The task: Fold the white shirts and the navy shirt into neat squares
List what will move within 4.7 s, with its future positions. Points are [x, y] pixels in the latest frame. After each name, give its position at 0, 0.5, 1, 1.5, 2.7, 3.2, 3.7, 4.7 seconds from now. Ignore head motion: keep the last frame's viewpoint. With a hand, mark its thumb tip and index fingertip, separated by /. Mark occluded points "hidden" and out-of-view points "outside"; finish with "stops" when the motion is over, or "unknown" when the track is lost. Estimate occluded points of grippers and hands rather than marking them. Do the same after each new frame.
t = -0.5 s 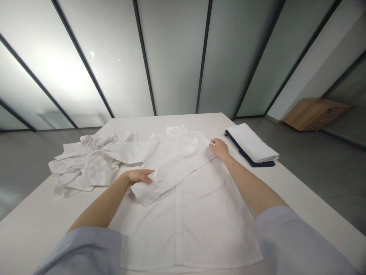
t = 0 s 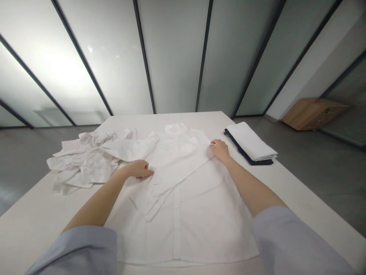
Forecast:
white button-up shirt: [180, 182] [183, 176] [184, 173] [183, 172] [183, 172] [181, 175] [179, 178] [183, 172]
left hand: [153, 173]/[148, 174] [176, 164]/[169, 154] [173, 159]/[170, 152] [168, 155]/[167, 153] [173, 162]/[172, 162] [174, 162]/[174, 160] unknown
right hand: [212, 146]/[211, 144] [197, 154]/[202, 147] [197, 153]/[197, 149] [198, 155]/[198, 150] [198, 155]/[198, 150] [155, 159]/[148, 155] [147, 156]/[149, 158] [191, 156]/[191, 149]

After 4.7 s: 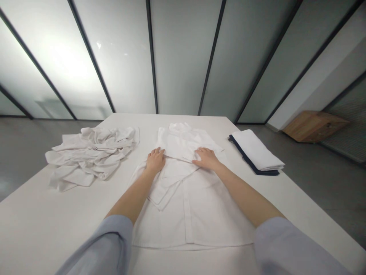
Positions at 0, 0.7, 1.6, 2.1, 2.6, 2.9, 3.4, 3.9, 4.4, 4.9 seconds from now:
white button-up shirt: [185, 176] [185, 176] [185, 177] [185, 176] [185, 174] [184, 175] [183, 174] [180, 174] [182, 180] [183, 189]
left hand: [162, 158]/[165, 151] [147, 148]/[149, 145] [159, 153]/[159, 150] [155, 151]/[153, 145] [151, 153]/[141, 147] [149, 154]/[146, 158] [143, 148]/[143, 141] [162, 153]/[157, 147] [161, 156]/[155, 152] [153, 139]/[151, 141]
right hand: [194, 160]/[194, 153] [221, 137]/[219, 139] [215, 170]/[216, 171] [214, 164]/[215, 165] [219, 160]/[219, 160] [220, 161]/[219, 160] [219, 161]/[220, 159] [200, 157]/[199, 155] [208, 163]/[207, 160] [213, 145]/[215, 146]

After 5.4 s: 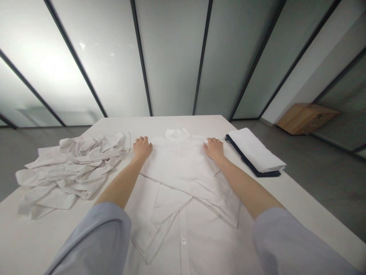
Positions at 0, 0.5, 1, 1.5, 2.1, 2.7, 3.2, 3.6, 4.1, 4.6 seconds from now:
white button-up shirt: [181, 196] [181, 194] [181, 195] [181, 193] [183, 205] [185, 216] [186, 211] [184, 209] [185, 213] [184, 214]
left hand: [151, 144]/[148, 141] [160, 153]/[153, 148] [162, 155]/[154, 149] [163, 162]/[154, 153] [165, 166]/[160, 160] [169, 155]/[166, 152] [170, 152]/[165, 146] [166, 146]/[166, 146] [165, 146]/[166, 141] [166, 150]/[167, 146]
right hand: [205, 145]/[207, 141] [202, 147]/[205, 144] [199, 151]/[202, 147] unknown

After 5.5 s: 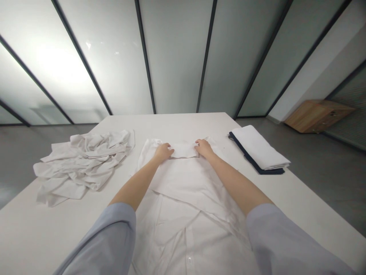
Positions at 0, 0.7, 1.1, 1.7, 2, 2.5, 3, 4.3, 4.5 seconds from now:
white button-up shirt: [186, 209] [187, 209] [187, 209] [186, 207] [187, 203] [184, 180] [183, 174] [183, 167] [182, 167]
left hand: [172, 151]/[170, 148] [167, 148]/[161, 143] [168, 148]/[166, 141] [177, 164]/[169, 154] [177, 166]/[167, 155] [179, 158]/[172, 154] unknown
right hand: [196, 147]/[195, 143] [196, 147]/[200, 142] [196, 147]/[197, 142] [191, 160]/[195, 150] [191, 173]/[197, 159] [187, 154]/[194, 144] [188, 166]/[193, 156] [212, 152]/[210, 148] [213, 152]/[213, 148]

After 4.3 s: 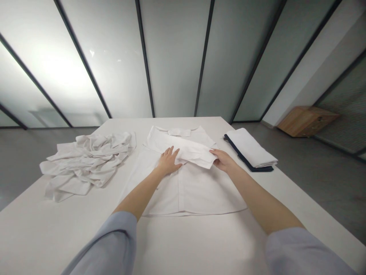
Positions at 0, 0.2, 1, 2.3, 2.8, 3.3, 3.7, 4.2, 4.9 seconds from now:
white button-up shirt: [181, 167] [181, 166] [181, 167] [182, 166] [181, 156] [181, 156] [181, 150] stops
left hand: [181, 165]/[178, 149] [180, 159]/[182, 151] [179, 160]/[178, 154] [174, 168]/[170, 169] [176, 169]/[172, 160] [178, 170]/[174, 170] [181, 172]/[177, 163] [183, 181]/[182, 178] [175, 178]/[182, 174]
right hand: [208, 152]/[207, 149] [209, 152]/[209, 148] [208, 160]/[208, 153] [198, 170]/[196, 171] [196, 169]/[195, 161] [195, 171]/[195, 171] [193, 173]/[192, 165] [192, 175]/[192, 174] [202, 173]/[195, 171]

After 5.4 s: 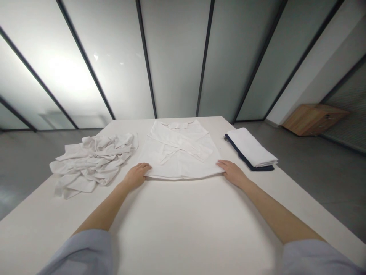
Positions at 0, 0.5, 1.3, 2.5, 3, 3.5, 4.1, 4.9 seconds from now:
white button-up shirt: [182, 150] [182, 155] [181, 162] [183, 169] stops
right hand: [226, 172]/[215, 164] [238, 167]/[236, 167] [216, 154]/[214, 153] [220, 152]/[220, 152] [219, 150]/[217, 151] [219, 152]/[220, 153] [207, 149]/[206, 142] [214, 153]/[215, 147]

